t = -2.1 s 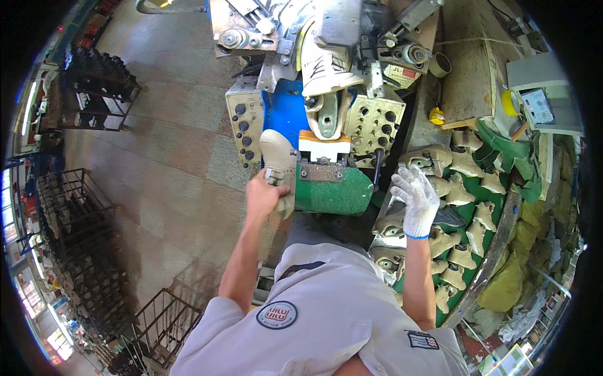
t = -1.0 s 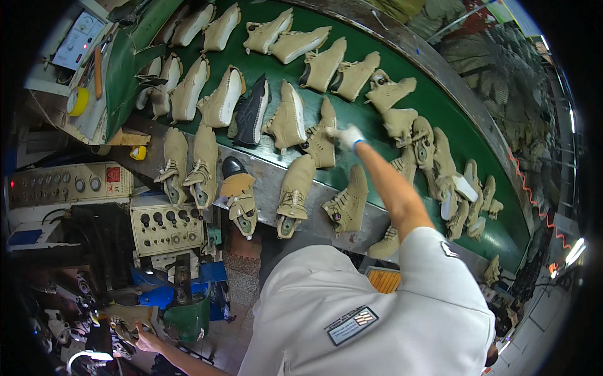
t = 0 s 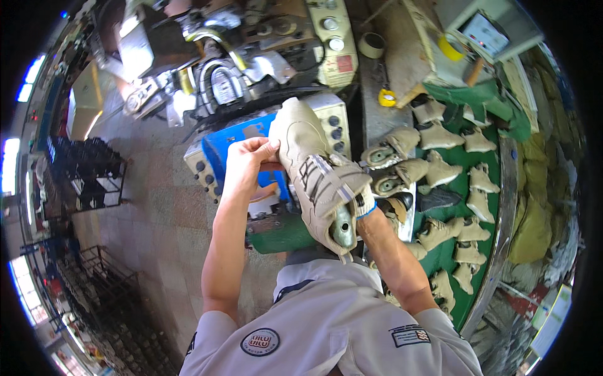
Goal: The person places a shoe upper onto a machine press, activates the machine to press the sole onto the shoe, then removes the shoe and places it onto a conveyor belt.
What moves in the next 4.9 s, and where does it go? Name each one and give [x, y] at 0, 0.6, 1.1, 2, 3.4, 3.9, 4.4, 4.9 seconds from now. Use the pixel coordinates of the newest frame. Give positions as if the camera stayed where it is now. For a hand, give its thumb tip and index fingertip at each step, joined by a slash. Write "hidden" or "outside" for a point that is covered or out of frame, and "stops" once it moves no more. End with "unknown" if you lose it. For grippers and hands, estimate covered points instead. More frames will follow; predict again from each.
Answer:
beige shoe on a last: [264, 193] hidden hidden hidden [350, 227] [408, 266] [419, 297] hidden
beige shoe on a last: [316, 169] [222, 115] [226, 113] [230, 117] [233, 130] [233, 130] [233, 130] hidden
beige shoe on a last: [438, 232] [438, 232] [438, 232] [438, 232] [438, 232] [438, 232] [436, 236] [444, 206]
left hand: [276, 143]/[279, 144] [206, 117]/[203, 110] [220, 122]/[233, 119] [230, 130]/[244, 128] [352, 176]/[373, 177] [460, 245]/[445, 246] [410, 233]/[403, 232] [417, 181]/[412, 171]
right hand: [341, 160]/[324, 156] [249, 102]/[246, 98] [251, 113]/[247, 107] [258, 109]/[253, 112] [401, 237]/[396, 190] [461, 267]/[458, 249] [437, 229]/[435, 239] [454, 200]/[442, 188]

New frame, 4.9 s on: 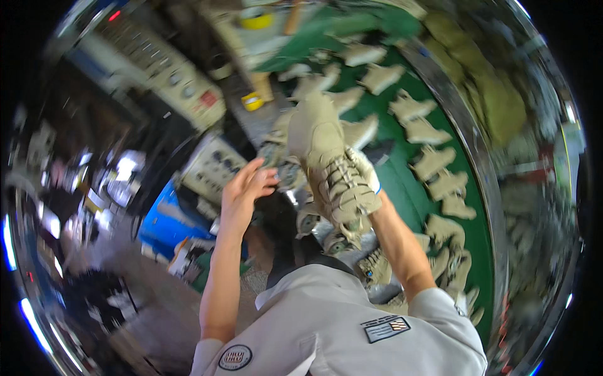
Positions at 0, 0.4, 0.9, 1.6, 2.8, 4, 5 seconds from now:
beige shoe on a last: hidden hidden hidden hidden [191, 256] [372, 215] [440, 251]
beige shoe on a last: [330, 164] [176, 224] [137, 210] [142, 209] [150, 202] stops
left hand: [260, 171]/[265, 162] [148, 226]/[150, 222] [133, 224]/[135, 215] [144, 222]/[147, 216] [210, 263]/[208, 263] [351, 181]/[348, 182] [302, 214]/[296, 216]
right hand: [344, 150]/[328, 147] [174, 205]/[171, 203] [134, 194]/[135, 192] [140, 195]/[140, 203] [222, 193]/[227, 183] [369, 253]/[392, 219] [459, 214]/[456, 222]

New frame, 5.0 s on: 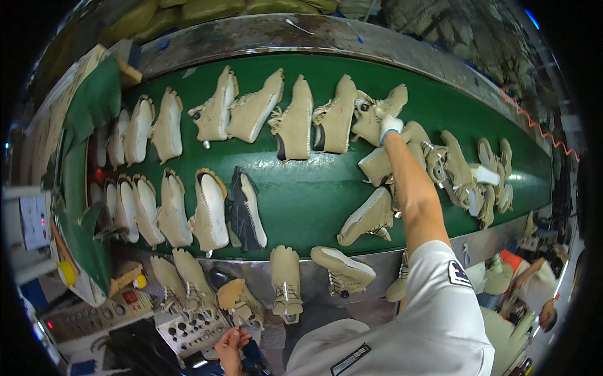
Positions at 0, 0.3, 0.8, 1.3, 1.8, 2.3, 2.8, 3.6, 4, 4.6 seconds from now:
beige shoe on a last: [391, 230] [415, 207] stops
beige shoe on a last: outside outside hidden hidden hidden hidden [230, 373] outside outside [318, 256]
beige shoe on a last: [380, 113] [374, 132] outside outside outside stops
left hand: [234, 330]/[237, 328] [225, 337]/[226, 329] outside outside outside outside outside outside outside [210, 309]/[210, 289]
right hand: [377, 108]/[385, 115] [386, 150]/[381, 129] outside outside outside outside outside/[171, 370] outside outside [325, 302]/[334, 251]

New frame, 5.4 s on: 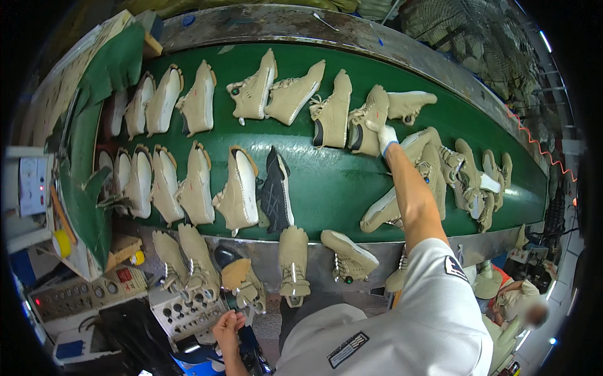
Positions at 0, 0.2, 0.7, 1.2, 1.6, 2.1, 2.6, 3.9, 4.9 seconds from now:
beige shoe on a last: outside outside outside outside outside [215, 373] [230, 357] [363, 235] [421, 188]
beige shoe with orange tongue label: [369, 120] [361, 166] [200, 375] outside outside outside outside outside outside
beige shoe on a last: [349, 257] [349, 257] [349, 257] [349, 257] [349, 257] [349, 257] [349, 257] [349, 257] [366, 260]
left hand: [232, 314]/[234, 311] [226, 321]/[228, 315] [175, 370]/[178, 362] outside outside outside [234, 354]/[239, 350] outside outside
right hand: [366, 122]/[369, 120] [377, 182]/[358, 165] [195, 363]/[188, 347] outside outside outside [176, 362]/[172, 355] [380, 223]/[355, 217] [389, 219]/[374, 217]

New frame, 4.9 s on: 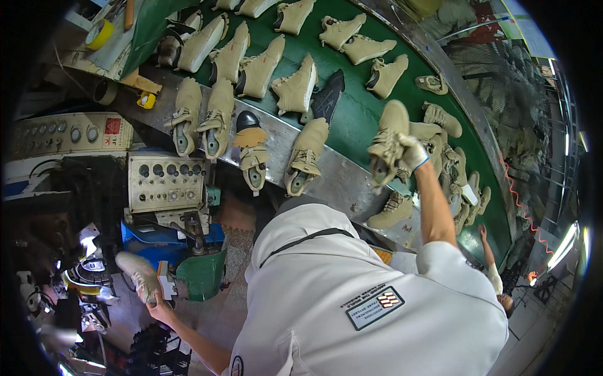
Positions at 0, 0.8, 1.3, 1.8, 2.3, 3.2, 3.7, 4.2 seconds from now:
beige shoe on a last: [306, 155] [303, 155] [190, 245] [157, 273] [122, 293] [104, 291] stops
beige shoe on a last: [388, 143] [408, 131] stops
left hand: [158, 294]/[149, 292] [140, 261]/[139, 254] [132, 232]/[129, 214] [136, 270]/[136, 265] [118, 289]/[118, 287] [119, 276]/[115, 267] [116, 280]/[116, 268] [119, 276]/[120, 262]
right hand: [402, 136]/[388, 135] [297, 153]/[300, 148] [166, 215]/[160, 218] [148, 250]/[148, 250] [114, 261]/[115, 254] [100, 258]/[108, 259] [101, 256]/[112, 261] [102, 255]/[114, 259]

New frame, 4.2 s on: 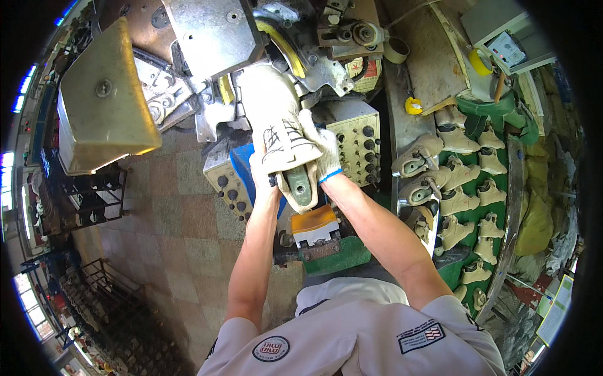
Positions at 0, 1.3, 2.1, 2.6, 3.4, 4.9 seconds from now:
beige shoe with orange tongue label: hidden [246, 253] [461, 283] [459, 292] [447, 277] [457, 282]
beige shoe on a last: [281, 134] [319, 159] [248, 137] [274, 140] [466, 247] hidden
left hand: [260, 140]/[277, 136] [242, 271]/[224, 248] [256, 139]/[234, 144] [264, 142]/[253, 140] [462, 261]/[461, 243] [401, 241]/[401, 217]
right hand: [303, 114]/[294, 131] [406, 220]/[397, 209] [462, 282]/[457, 266] [457, 292]/[455, 278] [443, 278]/[440, 281] [428, 256]/[426, 253]

